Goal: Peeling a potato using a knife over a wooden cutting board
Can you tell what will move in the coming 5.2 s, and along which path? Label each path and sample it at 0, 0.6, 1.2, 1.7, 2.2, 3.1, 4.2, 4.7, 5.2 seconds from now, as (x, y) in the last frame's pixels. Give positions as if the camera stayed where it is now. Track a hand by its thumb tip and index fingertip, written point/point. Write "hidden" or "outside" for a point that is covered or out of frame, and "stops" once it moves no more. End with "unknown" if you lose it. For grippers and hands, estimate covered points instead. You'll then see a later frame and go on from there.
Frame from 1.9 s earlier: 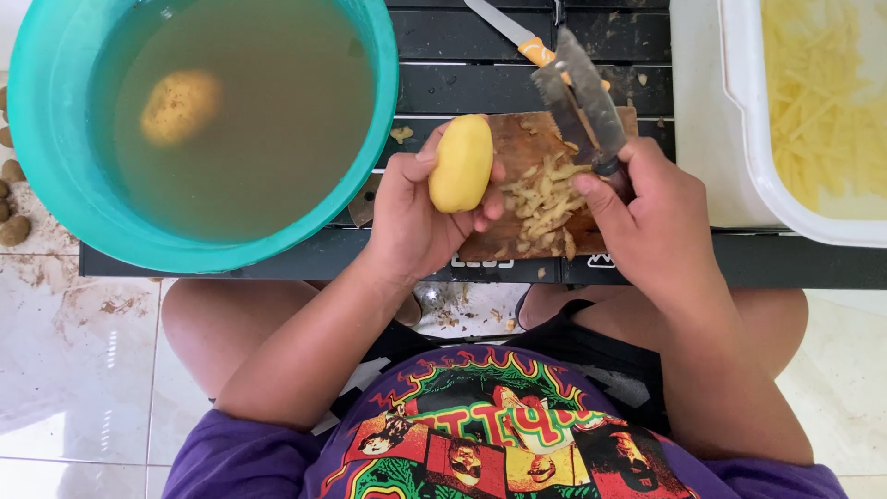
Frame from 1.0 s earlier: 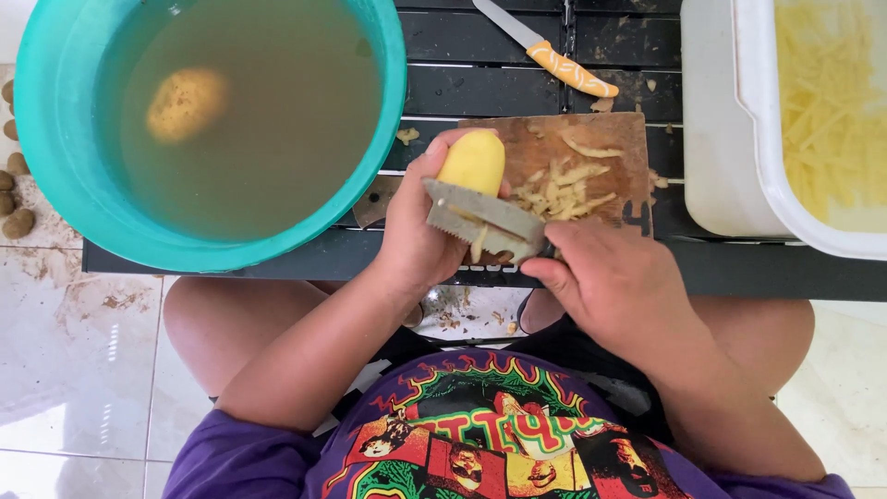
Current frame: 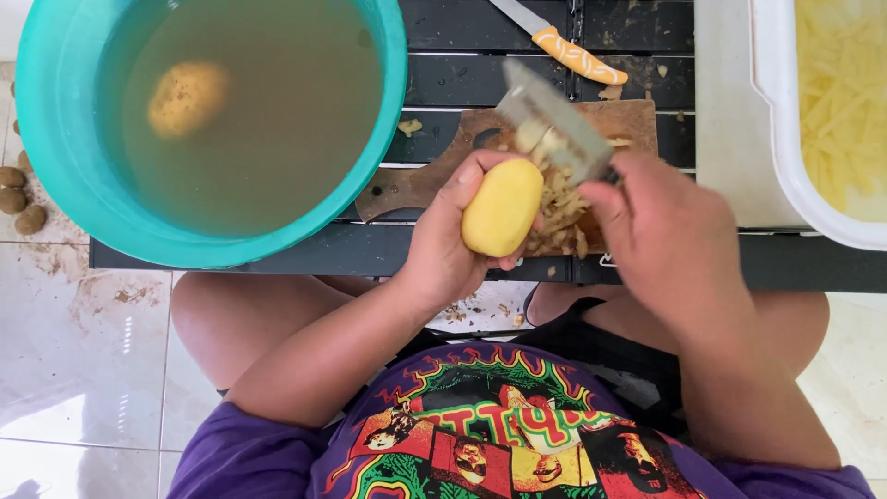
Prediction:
peeled yellow potato: (502, 207) (494, 194) (479, 176) (478, 160) (477, 184) (491, 168) (476, 151) (473, 154) (522, 209)
slotted peeler knife: (559, 128) (570, 134) (517, 196) (507, 205) (542, 176) (515, 196) (506, 198) (514, 180) (591, 87)
left hand: (478, 170)/(519, 172) (469, 157)/(510, 157) (447, 141)/(496, 141) (448, 142)/(491, 132) (449, 144)/(491, 142) (454, 143)/(496, 142) (434, 133)/(482, 121) (436, 122)/(480, 118) (486, 173)/(536, 165)
right hand: (586, 189)/(613, 181) (601, 203)/(622, 187) (553, 252)/(581, 228) (542, 263)/(578, 245) (579, 240)/(599, 217) (548, 255)/(580, 237) (537, 252)/(573, 236) (548, 240)/(576, 224) (616, 153)/(630, 153)

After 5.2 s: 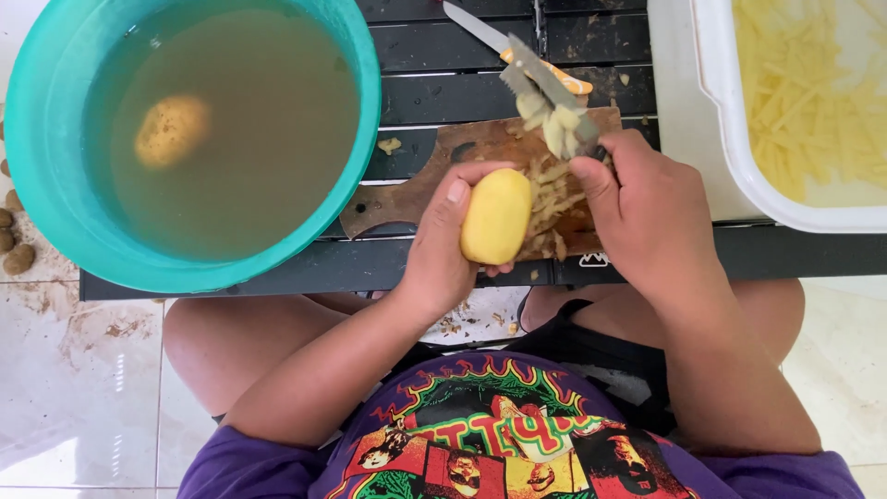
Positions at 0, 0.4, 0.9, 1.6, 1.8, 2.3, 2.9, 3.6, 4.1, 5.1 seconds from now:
peeled yellow potato: (496, 216) (474, 201) (479, 204) (523, 194) (537, 184) (509, 172) (513, 205) (503, 200) (493, 192) (497, 182)
slotted peeler knife: (553, 100) (597, 48) (659, 44) (669, 37) (648, 44) (662, 43) (683, 63) (632, 75) (612, 83) (572, 102)
left hand: (459, 185)/(508, 174) (446, 159)/(493, 159) (469, 175)/(486, 168) (519, 186)/(579, 125) (527, 175)/(589, 103) (502, 166)/(558, 88) (507, 199)/(577, 127) (507, 207)/(537, 170) (497, 182)/(532, 149) (500, 197)/(542, 135)
right hand: (580, 159)/(596, 159) (617, 151)/(633, 103) (614, 153)/(646, 121) (627, 165)/(650, 125) (605, 169)/(640, 132) (618, 159)/(647, 130) (631, 175)/(647, 141) (617, 171)/(635, 143) (606, 177)/(619, 147) (593, 188)/(596, 158)

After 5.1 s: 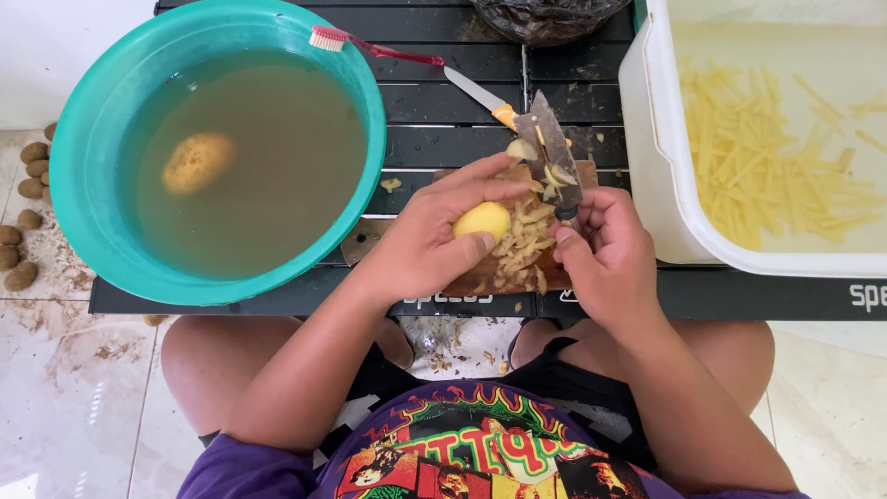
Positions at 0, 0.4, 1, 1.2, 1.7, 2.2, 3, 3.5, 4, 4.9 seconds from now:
peeled yellow potato: (482, 222) (478, 226) (483, 237) (481, 233) (512, 258) (496, 243) (450, 192) (465, 192) (486, 233) (459, 195)
slotted peeler knife: (552, 158) (563, 152) (565, 153) (561, 154) (545, 164) (550, 157) (531, 171) (477, 240) (541, 160) (551, 145)
left hand: (484, 235)/(521, 185) (479, 236)/(514, 202) (488, 248)/(510, 206) (488, 247)/(505, 225) (504, 268)/(536, 224) (503, 262)/(535, 210) (426, 160)/(471, 150) (432, 167)/(474, 156) (481, 212)/(508, 170) (441, 172)/(479, 151)
right hand: (570, 232)/(572, 206) (586, 223)/(591, 199) (583, 221)/(587, 198) (579, 222)/(584, 194) (564, 231)/(568, 207) (578, 226)/(581, 202) (558, 225)/(563, 208) (513, 278)/(525, 254) (563, 219)/(578, 197) (570, 220)/(582, 188)

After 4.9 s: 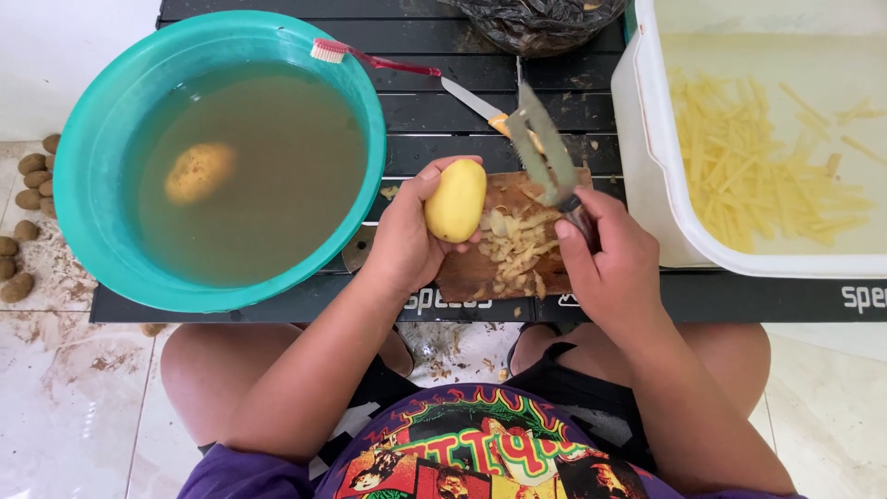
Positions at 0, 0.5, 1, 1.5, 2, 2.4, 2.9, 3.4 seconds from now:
peeled yellow potato: (456, 200) (461, 200) (459, 215) (462, 209) (466, 216) (455, 210) (462, 185) (556, 246)
slotted peeler knife: (545, 150) (458, 256) (500, 208) (447, 285) (542, 151) (500, 188) (534, 178) (536, 176)
left hand: (439, 177)/(475, 157) (445, 180)/(476, 160) (447, 184)/(479, 162) (446, 179)/(478, 168) (454, 180)/(487, 174) (442, 179)/(467, 167) (459, 178)/(457, 149) (555, 279)/(553, 212)
right hand: (565, 222)/(577, 191) (506, 284)/(497, 246) (545, 253)/(542, 217) (505, 303)/(497, 270) (575, 214)/(573, 179) (540, 252)/(542, 213) (561, 221)/(570, 205) (546, 272)/(574, 209)

